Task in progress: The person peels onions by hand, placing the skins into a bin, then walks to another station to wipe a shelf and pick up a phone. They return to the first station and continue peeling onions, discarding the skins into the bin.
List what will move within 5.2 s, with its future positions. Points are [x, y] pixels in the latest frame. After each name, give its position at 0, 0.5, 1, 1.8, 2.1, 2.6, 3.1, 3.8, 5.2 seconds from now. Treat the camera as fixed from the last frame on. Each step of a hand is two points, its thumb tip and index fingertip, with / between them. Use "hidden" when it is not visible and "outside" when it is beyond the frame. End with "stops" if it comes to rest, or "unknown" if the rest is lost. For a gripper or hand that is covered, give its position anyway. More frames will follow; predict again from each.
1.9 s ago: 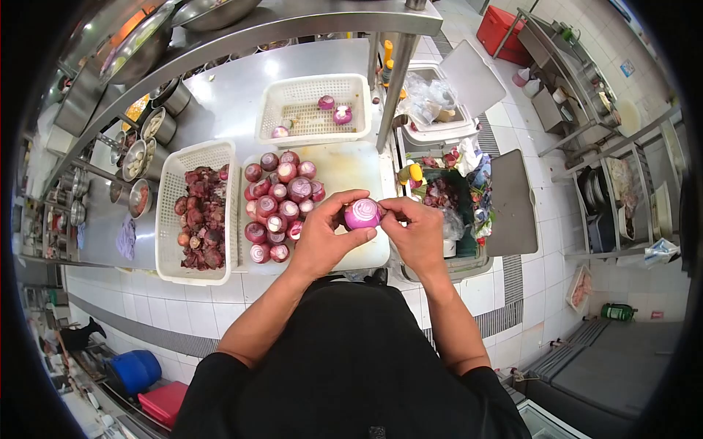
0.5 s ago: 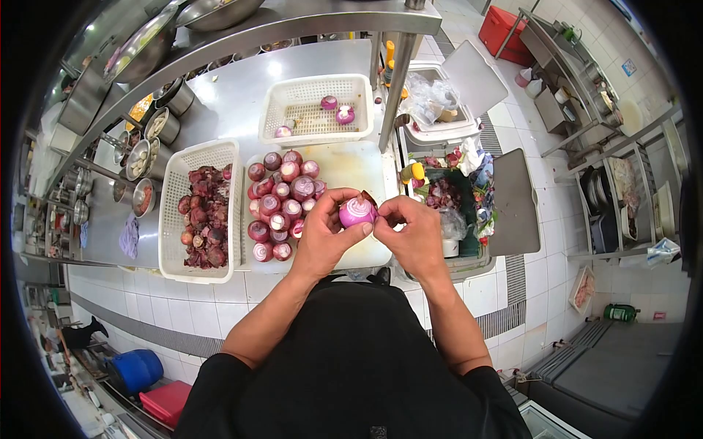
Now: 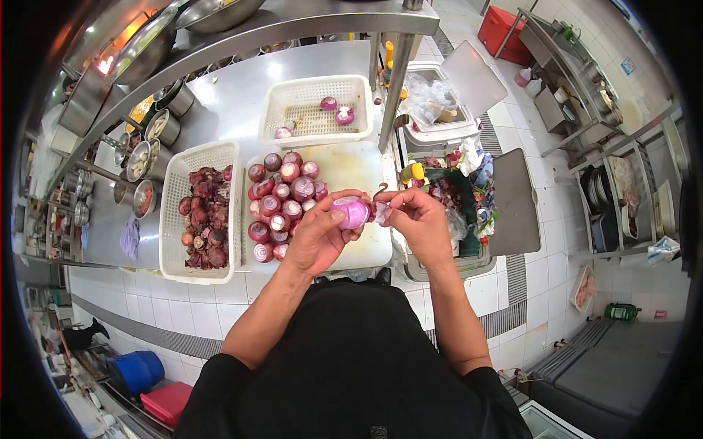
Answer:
red onion: [349, 212] [356, 211] [352, 204] [364, 214] [365, 214] [349, 200] [316, 121] [287, 112] [287, 112]
red onion: [290, 171] [290, 171] [290, 171] [290, 171] [290, 171] [290, 171] [303, 174] [322, 178] [342, 201]
left hand: [340, 209]/[359, 191] [359, 219]/[360, 189] [344, 202]/[359, 188] [369, 218]/[369, 196] [375, 220]/[372, 196] [334, 191]/[363, 186] [300, 125]/[306, 130] [321, 192]/[326, 162] [350, 209]/[351, 180]
right hand: [384, 210]/[387, 203] [375, 216]/[373, 194] [429, 186]/[429, 179] [381, 219]/[379, 202] [385, 211]/[380, 190] [433, 190]/[437, 175] [400, 227]/[403, 218] [377, 210]/[378, 196] [371, 201]/[365, 192]

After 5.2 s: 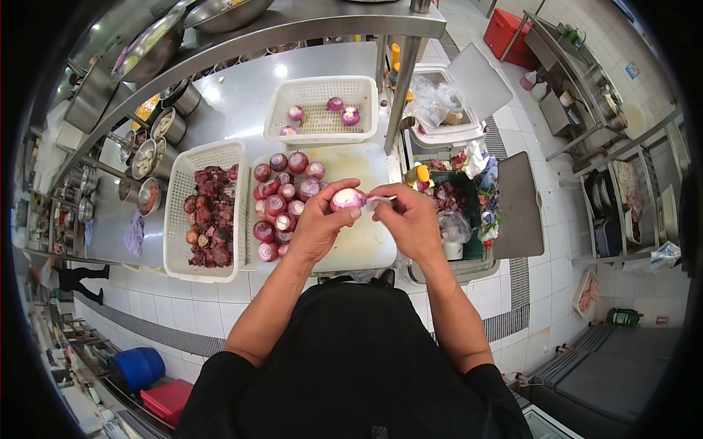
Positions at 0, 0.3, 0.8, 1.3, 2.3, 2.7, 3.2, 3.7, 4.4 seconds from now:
red onion: [348, 202] [353, 206] [348, 201] [355, 208] [348, 193] [313, 122] [301, 102] stops
red onion: [298, 162] [298, 162] [298, 162] [298, 162] [298, 162] [298, 162] [293, 151] [322, 205] [332, 208]
left hand: [355, 210]/[357, 181] [353, 209]/[356, 183] [358, 208]/[355, 177] [364, 216]/[362, 191] [351, 193]/[358, 180] [294, 144]/[285, 131] [299, 164]/[289, 138] [331, 216]/[330, 177] [341, 222]/[339, 186]
right hand: [377, 202]/[371, 193] [394, 189]/[391, 182] [385, 194]/[390, 186] [370, 215]/[368, 195] [392, 191]/[386, 181] [458, 206]/[451, 205] [432, 201]/[427, 196] [354, 200]/[351, 184] [355, 217]/[352, 193]

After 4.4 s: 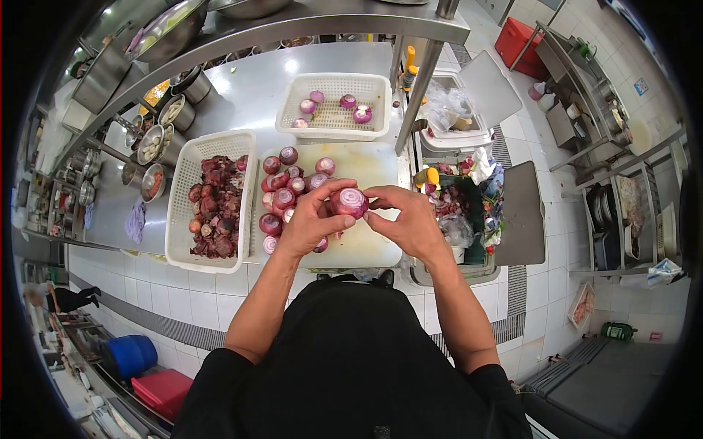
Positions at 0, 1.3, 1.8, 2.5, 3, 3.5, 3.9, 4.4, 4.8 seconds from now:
red onion: [350, 203] [352, 202] [357, 203] [357, 200] [361, 207] [357, 205] [360, 203] [349, 186] [332, 115]
left hand: [354, 218]/[354, 182] [358, 206]/[357, 182] [364, 207]/[361, 183] [362, 200]/[360, 181] [366, 208]/[368, 189] [355, 202]/[366, 184] [369, 211]/[367, 187] [340, 178]/[352, 180] [303, 113]/[310, 115]
right hand: [369, 214]/[367, 190] [382, 194]/[381, 185] [371, 209]/[369, 184] [375, 207]/[375, 181] [382, 200]/[379, 183] [373, 206]/[371, 187] [378, 210]/[373, 182] [410, 187]/[409, 180] [475, 204]/[466, 207]

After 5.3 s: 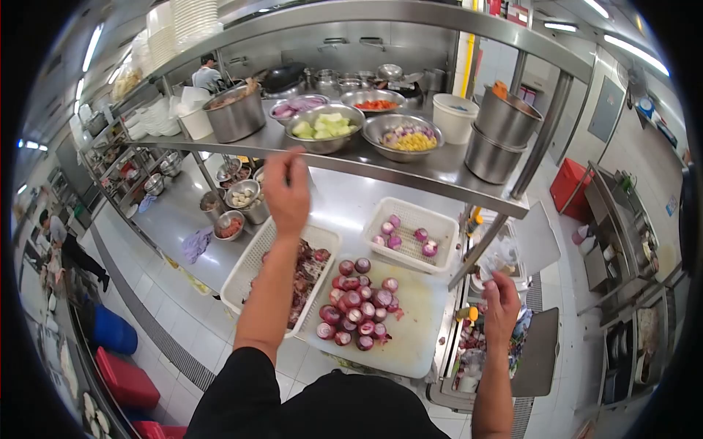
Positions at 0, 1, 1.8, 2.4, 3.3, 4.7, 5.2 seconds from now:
steel bowl of corn and diced onion: [403, 136] [381, 129] [360, 121] [360, 121] hidden hidden hidden
steel bowl of green vegetable chunks: [324, 128] [309, 129] [295, 125] stops
left hand: [297, 158]/[301, 148] [278, 118]/[281, 111] [443, 111]/[443, 108] [384, 152]/[384, 135] [151, 296]/[154, 295] [112, 214]/[115, 214] [138, 127]/[137, 128]
right hand: [491, 280]/[492, 271] [356, 109]/[356, 98] [501, 120]/[507, 87] [507, 112]/[512, 82] [150, 283]/[155, 283] [114, 192]/[116, 190] [127, 196]/[130, 198]

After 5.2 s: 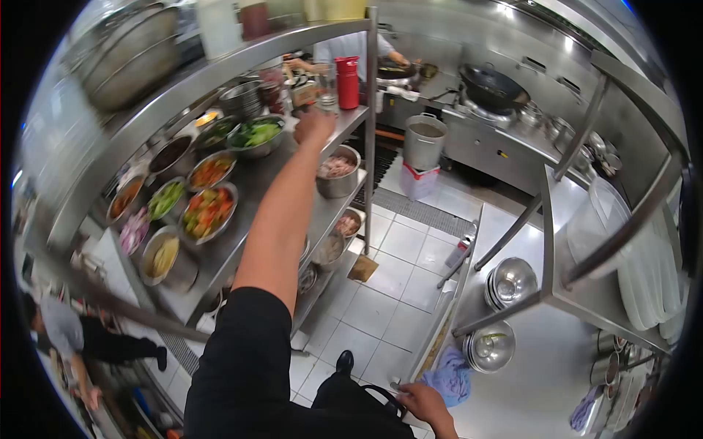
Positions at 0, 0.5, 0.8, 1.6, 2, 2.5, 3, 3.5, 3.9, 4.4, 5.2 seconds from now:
smartphone: hidden [325, 123] [333, 142] [382, 249] [536, 417] [603, 402] [624, 385] [630, 402] hidden hidden hidden
left hand: [331, 108]/[311, 109] [327, 110]/[315, 102] [315, 111]/[314, 105] [386, 279]/[386, 238] [532, 429]/[551, 388] [600, 413]/[610, 382] [623, 397]/[629, 362] unknown
right hand: [398, 395]/[401, 388] [397, 384]/[402, 383] [410, 376]/[413, 374] [524, 425]/[523, 426] unknown

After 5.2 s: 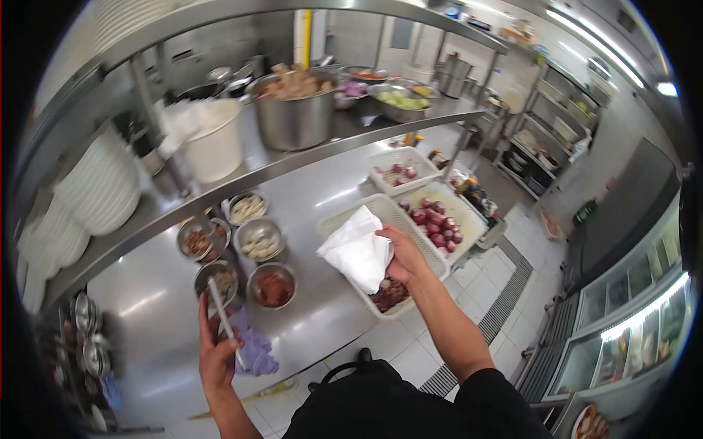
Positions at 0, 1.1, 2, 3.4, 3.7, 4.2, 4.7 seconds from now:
smartphone: [225, 320] [429, 231] [480, 170] [460, 83] stops
white paper towel: [358, 249] [451, 100] [454, 96] [464, 98] [454, 95] stops
left hand: [235, 343]/[204, 293] [447, 237]/[393, 212] [497, 175]/[451, 155] [469, 85]/[449, 69] stops
right hand: [380, 228]/[370, 220] [453, 103]/[446, 97] [461, 94]/[454, 91] [469, 99]/[465, 94] [462, 99]/[458, 96] [460, 98]/[453, 92] [459, 116]/[446, 101]

